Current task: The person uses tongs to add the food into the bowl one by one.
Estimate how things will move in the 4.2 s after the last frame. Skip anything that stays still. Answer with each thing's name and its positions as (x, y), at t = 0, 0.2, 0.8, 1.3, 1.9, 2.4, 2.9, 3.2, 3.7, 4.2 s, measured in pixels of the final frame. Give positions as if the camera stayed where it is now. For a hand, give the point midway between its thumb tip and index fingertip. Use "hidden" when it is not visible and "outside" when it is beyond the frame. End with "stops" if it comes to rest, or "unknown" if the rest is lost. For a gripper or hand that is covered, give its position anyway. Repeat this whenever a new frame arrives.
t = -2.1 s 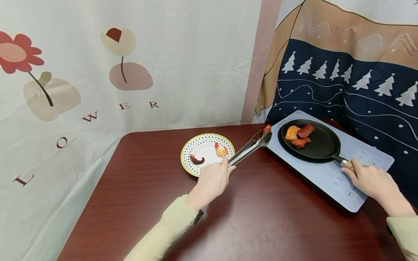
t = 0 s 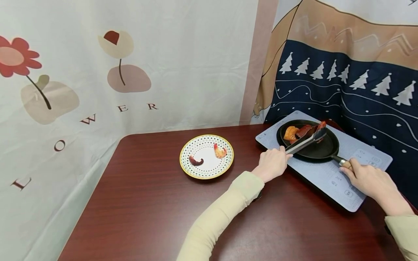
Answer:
metal tongs with red handle: (300, 144) (301, 145) (303, 144) (303, 140) (295, 137) (281, 139) (259, 154) (243, 160) (226, 160) (211, 163)
left hand: (281, 157) (282, 157) (286, 155) (285, 152) (276, 150) (262, 153) (240, 166) (225, 172) (206, 173) (191, 173)

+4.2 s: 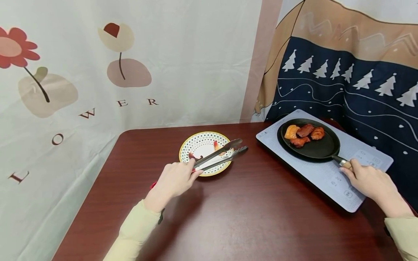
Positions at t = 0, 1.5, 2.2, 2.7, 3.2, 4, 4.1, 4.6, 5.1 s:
metal tongs with red handle: (210, 161) (168, 162) (167, 165) (170, 166) (172, 165) (186, 158) (189, 157) (207, 155) (221, 152)
dark purple octopus tentacle: (194, 157) (194, 157) (193, 158) (193, 164) (195, 161) (209, 155) (212, 154) (229, 152) (244, 150)
left hand: (191, 171) (148, 171) (148, 173) (150, 175) (152, 174) (165, 167) (168, 166) (185, 164) (200, 161)

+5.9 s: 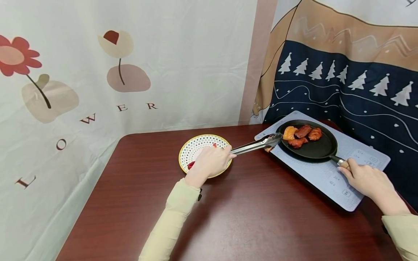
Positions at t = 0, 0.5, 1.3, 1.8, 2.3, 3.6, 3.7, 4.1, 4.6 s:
metal tongs with red handle: (247, 148) (264, 146) (282, 149) (287, 151) (289, 150) (275, 148) (273, 148) (260, 150) (243, 150)
dark purple octopus tentacle: (269, 146) (286, 146) (303, 148) (308, 150) (311, 147) stops
left hand: (225, 156) (242, 153) (262, 154) (268, 157) (269, 156) (256, 155) (254, 156) (241, 160) (224, 158)

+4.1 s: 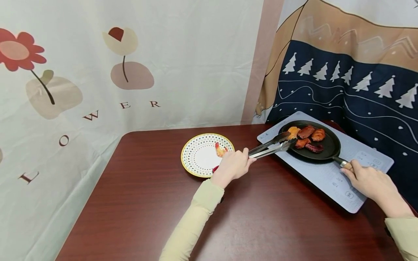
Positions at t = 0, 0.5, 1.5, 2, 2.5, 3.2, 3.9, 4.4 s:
metal tongs with red handle: (263, 150) (245, 150) (210, 155) (203, 160) (207, 162) (207, 164) (206, 158) (206, 154)
shrimp with red tail: (221, 150) (221, 150) (221, 150) (221, 150) (221, 150) (226, 159) (224, 152) (225, 147)
left hand: (244, 159) (227, 158) (192, 168) (186, 176) (190, 177) (191, 179) (189, 174) (189, 170)

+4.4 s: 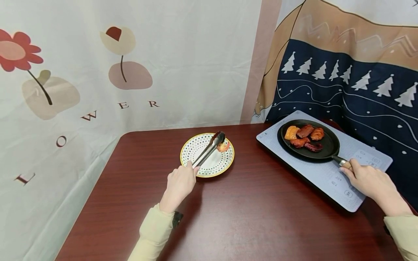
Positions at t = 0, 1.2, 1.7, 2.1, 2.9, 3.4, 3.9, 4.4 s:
metal tongs with red handle: (205, 154) (228, 144) (250, 141) (271, 141) (303, 142) (311, 145) (313, 145) (314, 144)
shrimp with red tail: (223, 146) (248, 138) (271, 136) (292, 138) (323, 142) (330, 147) stops
left hand: (188, 170) (211, 159) (232, 155) (252, 155) (283, 156) (292, 158) stops

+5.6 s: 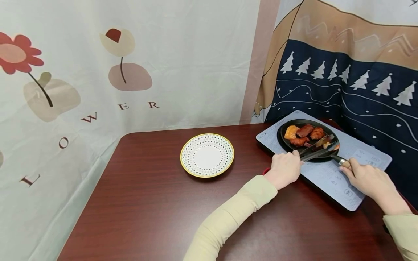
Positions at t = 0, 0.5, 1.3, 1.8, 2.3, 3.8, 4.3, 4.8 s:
metal tongs with red handle: (313, 149) (313, 152) (296, 149) (297, 151) (295, 148) (274, 132) (246, 138) (214, 151)
left hand: (294, 163) (295, 163) (279, 156) (278, 157) (277, 157) (253, 146) (226, 153) (196, 164)

